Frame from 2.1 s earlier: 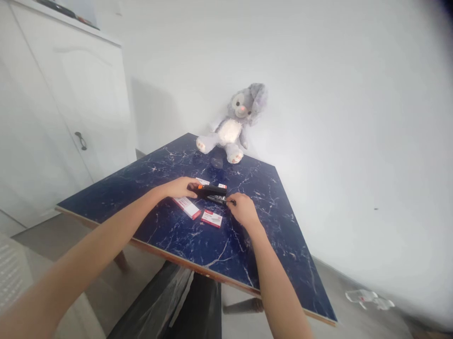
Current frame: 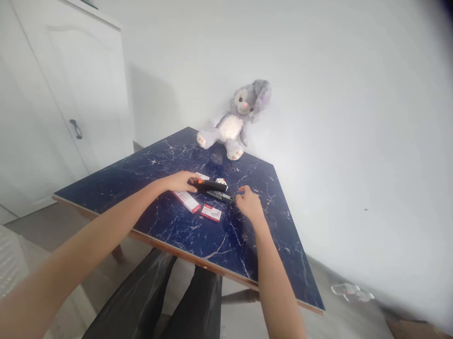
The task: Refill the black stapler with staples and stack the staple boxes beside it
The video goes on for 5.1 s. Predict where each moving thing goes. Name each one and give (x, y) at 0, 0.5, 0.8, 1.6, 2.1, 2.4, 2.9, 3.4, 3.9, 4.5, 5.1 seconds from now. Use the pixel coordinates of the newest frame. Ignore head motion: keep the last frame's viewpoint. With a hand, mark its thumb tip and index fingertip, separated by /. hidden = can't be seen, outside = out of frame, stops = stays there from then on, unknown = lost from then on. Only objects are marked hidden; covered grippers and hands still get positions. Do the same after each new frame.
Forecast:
black stapler with orange tip: (210, 188) (209, 190) (210, 191) (211, 186) (210, 186) (210, 185) (210, 186) (210, 185) (210, 186) (219, 194) (219, 192)
red and white staple box: (188, 201) (188, 201) (188, 201) (188, 201) (188, 201) (188, 201) (188, 201) (188, 201) (188, 201) (188, 201) (200, 203)
left hand: (196, 191)/(203, 183) (197, 193)/(203, 184) (197, 193)/(202, 185) (198, 193)/(199, 185) (199, 194)/(199, 186) (199, 194)/(199, 186) (198, 194)/(198, 186) (198, 194)/(200, 187) (199, 194)/(198, 188) (200, 202)/(208, 196) (203, 213)/(202, 195)
right hand: (242, 196)/(240, 190) (230, 197)/(229, 188) (236, 195)/(235, 189) (240, 184)/(236, 183) (233, 185)/(229, 179) (236, 186)/(228, 180) (235, 187)/(227, 181) (233, 187)/(227, 181) (228, 188)/(227, 180) (230, 186)/(226, 181) (230, 186)/(225, 182)

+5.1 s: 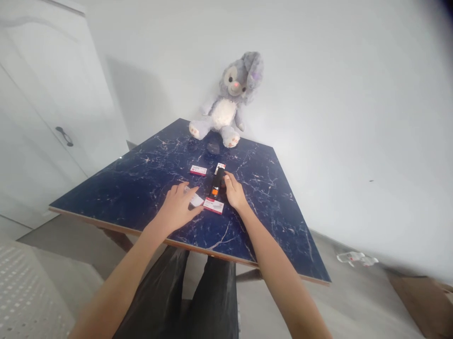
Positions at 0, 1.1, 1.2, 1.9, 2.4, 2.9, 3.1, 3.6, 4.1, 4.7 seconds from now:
red and white staple box: (195, 199) (177, 195) (179, 196) (190, 205) (193, 206) (188, 211) (191, 218) (191, 202) (204, 192) (202, 185)
left hand: (202, 207)/(200, 188) (173, 185)/(182, 184) (175, 187)/(183, 185) (184, 192)/(190, 189) (190, 198)/(191, 191) (186, 200)/(193, 193) (192, 212)/(202, 204) (194, 197)/(199, 189) (206, 184)/(211, 184) (211, 214)/(209, 208)

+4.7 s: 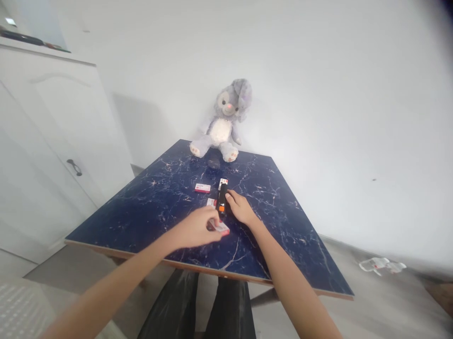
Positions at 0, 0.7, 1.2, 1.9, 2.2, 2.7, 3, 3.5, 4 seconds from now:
black stapler with orange tip: (222, 200) (222, 200) (222, 200) (222, 200) (222, 200) (224, 198) (222, 201) (221, 198) (236, 204)
red and white staple box: (221, 228) (212, 205) (212, 205) hidden hidden hidden hidden hidden hidden
red and white staple box: (202, 188) (204, 187) (202, 191) (213, 202) (213, 202) (213, 201) (213, 201) (212, 200) (226, 207)
small white patterned cube: (224, 183) (224, 183) (224, 183) (224, 183) (219, 184) (215, 187) (213, 189) (215, 190) (227, 196)
left hand: (221, 231)/(218, 225) (202, 192)/(206, 187) (205, 199)/(207, 186) (214, 217)/(220, 187) (214, 218)/(218, 185) (214, 217)/(214, 183) (214, 217)/(211, 182) (209, 222)/(216, 182) (225, 222)/(230, 184)
right hand: (228, 194)/(223, 192) (228, 194)/(223, 192) (228, 194)/(223, 194) (232, 186)/(232, 180) (222, 182)/(220, 180) (219, 183)/(218, 183) (220, 187)/(215, 187) (225, 208)/(229, 188) (233, 222)/(241, 194)

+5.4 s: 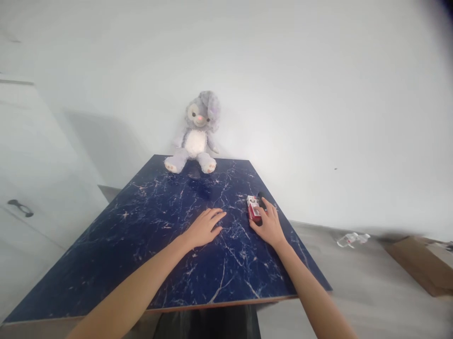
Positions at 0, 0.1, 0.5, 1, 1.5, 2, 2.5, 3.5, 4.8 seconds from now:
black stapler with orange tip: (262, 203) (261, 201) (260, 201) (261, 202) (254, 204) (205, 203) (186, 203) (167, 209) (167, 206)
red and white staple box: (256, 210) (255, 209) (255, 210) (256, 209) (247, 210) (195, 209) (176, 212) (158, 209) (154, 203)
small white patterned cube: (252, 201) (252, 199) (251, 201) (251, 200) (243, 200) (195, 199) (177, 200) (165, 200) (165, 195)
left hand: (221, 226)/(228, 212) (219, 225)/(227, 213) (213, 218)/(220, 214) (211, 215)/(216, 206) (207, 210)/(210, 206) (158, 193)/(165, 194) (174, 225)/(167, 195) (157, 209)/(158, 205) (153, 210)/(153, 197)
right hand: (252, 219)/(254, 208) (252, 218)/(253, 208) (251, 217)/(251, 208) (263, 209)/(269, 199) (259, 205)/(256, 202) (207, 204)/(205, 203) (192, 197)/(191, 198) (181, 208)/(178, 199) (173, 212)/(175, 202)

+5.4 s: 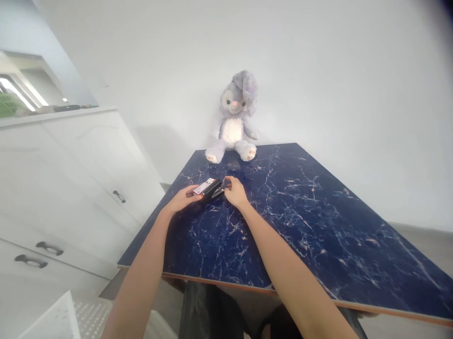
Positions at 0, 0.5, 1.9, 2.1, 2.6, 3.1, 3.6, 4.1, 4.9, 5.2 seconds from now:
red and white staple box: hidden hidden hidden hidden hidden hidden (197, 189) (191, 188) (187, 188) hidden
red and white staple box: (201, 188) (202, 188) (202, 188) (202, 188) (199, 188) (187, 190) hidden hidden hidden hidden
left hand: (202, 197)/(201, 186) (202, 197)/(200, 184) (200, 194)/(199, 187) (199, 195)/(200, 188) (196, 190)/(196, 187) (184, 190)/(185, 190) (195, 190)/(196, 188) (186, 187)/(187, 184) (196, 194)/(196, 194) (194, 191)/(195, 189)
right hand: (227, 190)/(224, 179) (233, 188)/(231, 178) (222, 197)/(222, 183) (230, 193)/(229, 183) (232, 194)/(225, 193) (232, 186)/(229, 181) stops

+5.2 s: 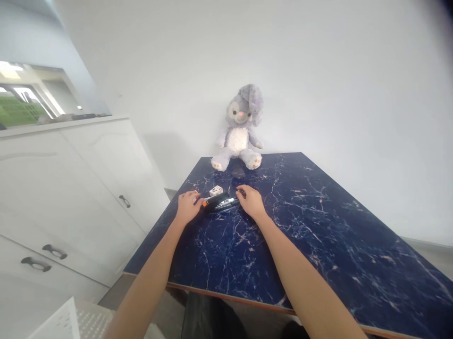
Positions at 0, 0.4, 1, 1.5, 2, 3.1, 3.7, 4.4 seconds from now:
red and white staple box: (205, 196) (200, 192) (207, 190) (209, 195) (213, 196) (215, 195) (199, 199) hidden
left hand: (200, 197)/(201, 196) (198, 194)/(198, 190) (201, 192)/(202, 187) (204, 194)/(205, 191) (208, 199)/(209, 195) (210, 202)/(210, 194) (200, 197)/(199, 194) (213, 212)/(209, 191)
right hand: (239, 192)/(236, 189) (231, 190)/(228, 186) (222, 194)/(216, 186) (225, 191)/(222, 186) (226, 190)/(226, 188) (227, 192)/(224, 189) (239, 198)/(237, 188) (232, 202)/(230, 192)

